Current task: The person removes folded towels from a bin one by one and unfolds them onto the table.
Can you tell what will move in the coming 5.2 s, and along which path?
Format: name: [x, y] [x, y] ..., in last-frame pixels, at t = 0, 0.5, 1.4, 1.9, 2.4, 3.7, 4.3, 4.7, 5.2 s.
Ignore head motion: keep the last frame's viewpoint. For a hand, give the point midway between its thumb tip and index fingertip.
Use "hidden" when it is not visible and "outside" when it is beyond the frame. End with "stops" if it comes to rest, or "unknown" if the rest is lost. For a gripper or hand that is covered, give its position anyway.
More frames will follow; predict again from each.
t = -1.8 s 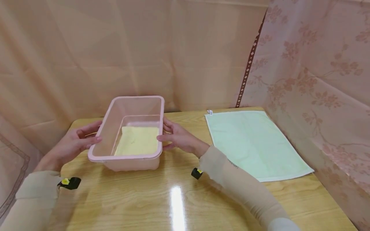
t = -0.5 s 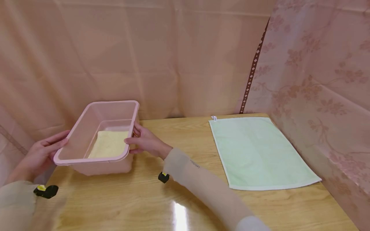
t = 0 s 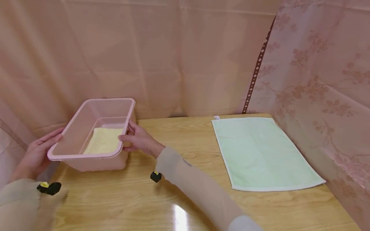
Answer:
pink plastic bin: [95, 134] [94, 133] [93, 132] [93, 132] [94, 132] [102, 130] stops
left hand: [63, 133] [62, 131] [61, 131] [61, 132] [59, 118] [111, 118] [109, 124] [106, 131] [109, 133]

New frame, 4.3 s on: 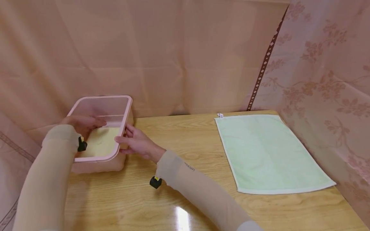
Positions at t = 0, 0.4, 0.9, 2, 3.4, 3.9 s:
pink plastic bin: [99, 133] [99, 134] [99, 133] hidden [91, 136] [91, 136]
yellow towel: [100, 142] [100, 143] [101, 143] [101, 141] [100, 123] [113, 112]
left hand: [107, 124] [105, 132] [108, 134] [109, 131] [100, 99] [107, 88]

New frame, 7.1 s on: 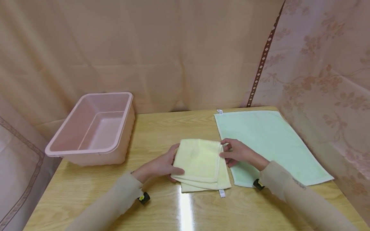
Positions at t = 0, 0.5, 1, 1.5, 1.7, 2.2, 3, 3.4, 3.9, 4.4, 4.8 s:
yellow towel: [201, 164] [201, 164] [200, 164] [200, 164] [200, 164] [200, 163] [203, 163] [203, 158] [203, 154] [203, 149] [202, 146]
left hand: [184, 156] [180, 161] [181, 162] [181, 161] [181, 160] [183, 157] [187, 145] [188, 128] [186, 121] [184, 118] [190, 120]
right hand: [220, 150] [216, 151] [208, 162] [206, 176] [207, 179] [206, 174] [217, 143] [219, 124] [218, 116] [211, 114] [206, 118]

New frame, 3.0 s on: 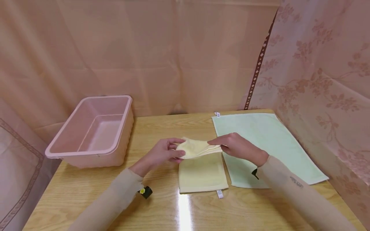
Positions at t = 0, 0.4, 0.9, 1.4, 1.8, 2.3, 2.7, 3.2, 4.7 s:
yellow towel: [201, 164] [202, 159] [202, 155] [201, 150] stops
left hand: [186, 147] [187, 130] [184, 123] [182, 120] [188, 122] [198, 140] [200, 148] [217, 175] [225, 179]
right hand: [215, 144] [216, 126] [215, 118] [209, 116] [205, 120] [203, 130] [204, 129] [203, 121] [208, 116]

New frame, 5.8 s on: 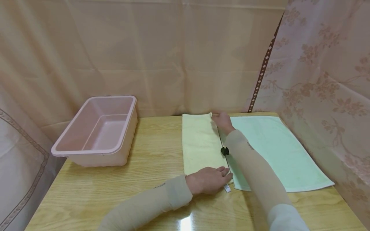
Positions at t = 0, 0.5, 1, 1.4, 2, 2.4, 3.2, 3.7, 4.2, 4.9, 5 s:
yellow towel: [204, 150] [204, 150] [204, 150] [204, 149] [203, 148] [202, 147] [190, 151] [182, 151] [179, 151] stops
left hand: [228, 179] [230, 178] [234, 185] [231, 182] [221, 173] [209, 166] [161, 165] [144, 172] [140, 172] [141, 167] [141, 166]
right hand: [212, 117] [214, 115] [215, 115] [211, 118] [211, 120] [209, 115] [175, 109] [160, 115] [158, 119] stops

